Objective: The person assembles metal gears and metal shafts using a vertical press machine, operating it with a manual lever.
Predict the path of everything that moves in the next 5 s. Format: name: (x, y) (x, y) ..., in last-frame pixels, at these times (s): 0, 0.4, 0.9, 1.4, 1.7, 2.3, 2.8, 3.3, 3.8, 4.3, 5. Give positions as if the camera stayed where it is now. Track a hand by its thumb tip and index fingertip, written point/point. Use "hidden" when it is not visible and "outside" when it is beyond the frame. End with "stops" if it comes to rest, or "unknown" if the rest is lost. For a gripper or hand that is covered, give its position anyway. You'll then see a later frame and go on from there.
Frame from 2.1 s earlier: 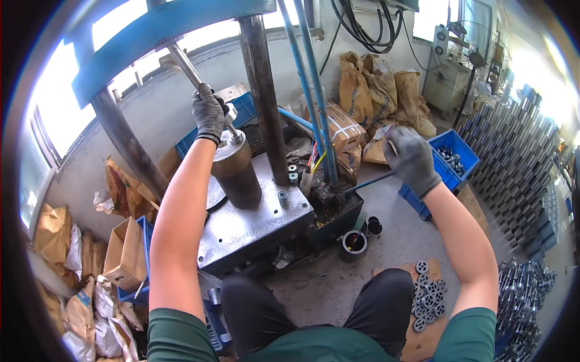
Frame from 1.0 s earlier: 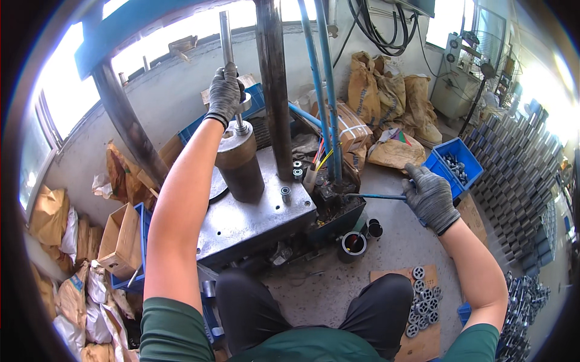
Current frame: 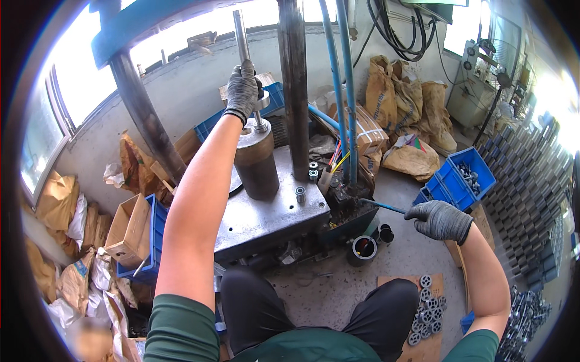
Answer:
blue press lever with ball knob: (397, 210) (390, 223) (389, 229) (392, 228) (392, 228) (391, 217) (400, 183) (390, 228) stops
steel sleeve tube: (241, 35) (240, 36) (240, 37) (242, 37) (241, 38) (243, 41) (244, 44) (243, 38) (241, 40) (243, 45) (245, 52)
right hand: (420, 224)/(410, 216) (410, 253)/(402, 246) (408, 271)/(408, 269) (412, 267)/(409, 265) (409, 269)/(406, 264) (412, 237)/(408, 231) (419, 140)/(420, 134) (407, 267)/(404, 263) (409, 255)/(405, 250) (410, 258)/(405, 254) (411, 261)/(404, 256)

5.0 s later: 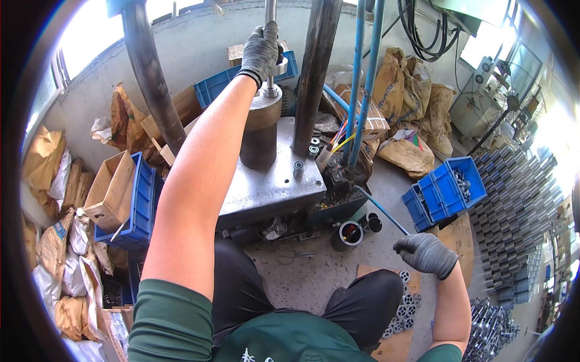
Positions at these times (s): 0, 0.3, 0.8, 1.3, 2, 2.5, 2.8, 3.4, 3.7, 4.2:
blue press lever with ball knob: (388, 215) (388, 215) (394, 203) (401, 168) (396, 202) stops
steel shaft with fitted gear: (271, 60) (271, 59) (271, 60) (270, 58) (281, 211) (276, 213) (297, 242) (380, 248) (455, 316) outside
steel sleeve tube: (271, 11) (272, 11) (272, 11) (269, 7) (243, 180) (243, 170) (230, 179) stops
left hand: (275, 21)/(277, 37) (275, 21)/(278, 37) (275, 20)/(278, 36) (273, 20)/(276, 36) (256, 187)/(267, 193) (258, 186)/(278, 197) (288, 208)/(297, 223) (311, 249)/(309, 250) (319, 261)/(319, 260) (320, 268)/(321, 265)
right hand: (403, 255)/(397, 249) (404, 257)/(398, 250) (416, 209)/(414, 201) (426, 126)/(427, 126) (433, 202)/(434, 194) (340, 240)/(339, 234) (314, 236)/(298, 244) (386, 260)/(387, 258) (449, 330)/(452, 324) outside

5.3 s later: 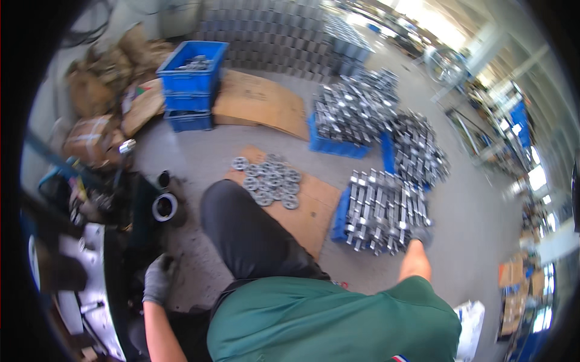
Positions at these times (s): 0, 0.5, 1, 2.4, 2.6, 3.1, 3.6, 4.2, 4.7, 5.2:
stepped steel shaft: hidden hidden hidden hidden outside outside (113, 224) (119, 210) (123, 239) (113, 235)
small metal bearing ring: hidden hidden hidden hidden hidden (101, 233) (101, 233) (102, 234) (92, 250) (105, 236)
left hand: (186, 255)/(183, 252) (154, 254)/(149, 247) outside (208, 361)/outside outside outside (90, 254)/(79, 246) (103, 239)/(99, 237) (87, 256)/(89, 250) (118, 236)/(118, 225)
right hand: (444, 227)/(445, 233) (350, 152)/(355, 149) (179, 196)/(175, 193) (196, 173)/(200, 173) (185, 188)/(188, 187) (133, 268)/(119, 260) (132, 249)/(137, 247) (134, 234)/(141, 238) (145, 246)/(153, 242) (141, 248)/(145, 247)

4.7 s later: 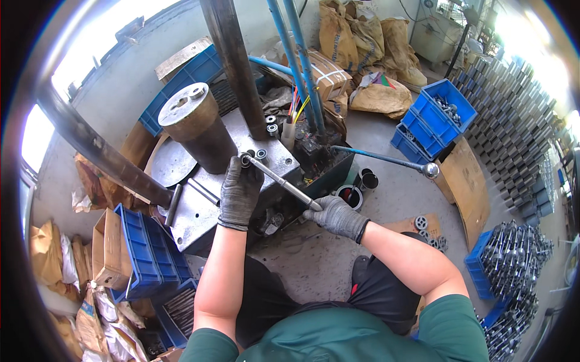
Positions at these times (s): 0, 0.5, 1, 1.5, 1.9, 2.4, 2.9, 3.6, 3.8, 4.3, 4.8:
stepped steel shaft: (285, 185) (286, 177) (312, 176) (415, 213) (437, 284) (432, 289) (429, 288) (429, 278) (424, 279) (443, 285) (446, 244)
small metal bearing ring: (245, 160) (280, 170) (310, 178) (422, 206) (443, 284) hidden hidden hidden hidden (441, 287) (446, 244)
spoked metal gear: hidden hidden hidden (419, 284) (419, 284) (419, 284) (420, 286) (425, 282) (419, 283) (422, 296) (440, 263)
left hand: (235, 160)/(241, 158) (302, 191)/(302, 177) (309, 207)/(310, 198) (299, 204)/(299, 193) (227, 165)/(223, 163) (230, 166)/(223, 162) (236, 168)/(229, 164) (236, 168)/(231, 164) (230, 170)/(225, 166) (237, 169)/(234, 165) (308, 223)/(310, 213)
right hand: (304, 214)/(311, 216) (299, 212)/(301, 213) (317, 184)/(311, 167) (412, 210)/(408, 213) (443, 277)/(440, 278) (443, 285)/(436, 288) (422, 284)/(428, 284) (427, 276)/(431, 276) (420, 274)/(427, 275) (411, 280)/(409, 282) (428, 247)/(431, 243)

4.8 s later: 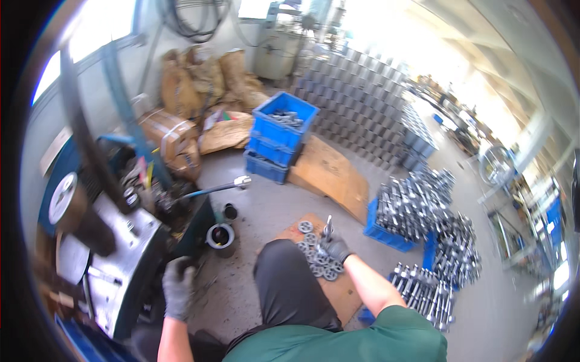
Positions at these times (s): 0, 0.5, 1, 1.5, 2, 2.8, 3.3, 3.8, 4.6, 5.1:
blue press lever with ball knob: (213, 189) (213, 189) (213, 189) (213, 189) (213, 189) (213, 189) (213, 189) (192, 198) (216, 209) (216, 210)
steel sleeve tube: (104, 276) (104, 276) (104, 276) (98, 277) (76, 250) hidden hidden hidden hidden hidden
stepped steel shaft: (328, 232) (170, 262) (157, 285) (143, 281) (133, 276) (37, 184) (48, 172) stops
small metal bearing ring: (328, 233) (165, 260) (146, 285) (129, 281) (122, 272) hidden (41, 155) stops
spoked metal gear: (332, 250) (196, 272) (196, 285) (174, 280) (162, 284) (52, 204) (63, 190) stops
left hand: (184, 272)/(181, 263) (193, 269)/(188, 257) (176, 278)/(183, 276) (155, 272)/(162, 275) (147, 271)/(154, 273) (44, 185)/(44, 185) (58, 178)/(58, 176) (52, 169)/(52, 170) (50, 165)/(53, 166) (50, 164)/(53, 166)
right hand: (312, 243)/(314, 238) (200, 263)/(185, 249) (214, 256)/(210, 247) (216, 260)/(212, 251) (208, 257)/(206, 249) (199, 260)/(196, 253) (203, 263)/(198, 253) (195, 213)/(193, 199) (243, 236)/(247, 233) (240, 236)/(246, 229)

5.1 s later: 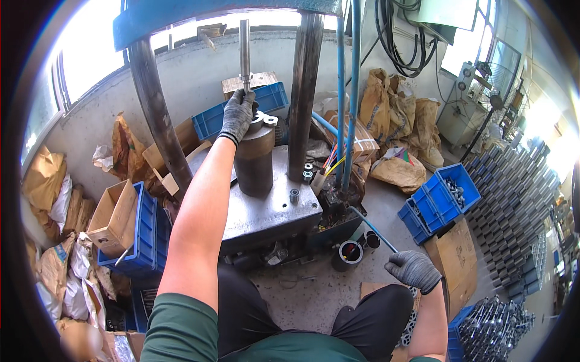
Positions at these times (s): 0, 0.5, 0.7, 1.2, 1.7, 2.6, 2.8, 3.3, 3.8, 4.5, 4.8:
blue press lever with ball knob: (378, 233) (378, 232) (378, 232) (382, 224) (388, 192) (379, 228) (381, 225) (381, 225) (380, 227) (393, 187) (389, 177)
steel sleeve tube: (245, 47) (244, 46) (244, 47) (243, 52) (246, 56) (245, 61) (245, 61) (245, 63) stops
stepped steel shaft: (247, 94) (247, 93) (247, 94) (247, 96) (249, 100) (248, 103) stops
small metal bearing ring: (246, 78) (245, 77) (245, 78) (245, 83) (247, 84) (247, 89) (248, 90) (247, 90) (246, 91) (246, 92) hidden
right hand: (388, 266)/(393, 265) (389, 266)/(395, 265) (389, 265)/(394, 264) (404, 233)/(403, 230) (412, 163)/(411, 156) (397, 259)/(391, 253) (399, 253)/(393, 248) (400, 253)/(393, 247) (399, 257)/(391, 252) (418, 139)/(422, 143) (410, 123)/(415, 130)

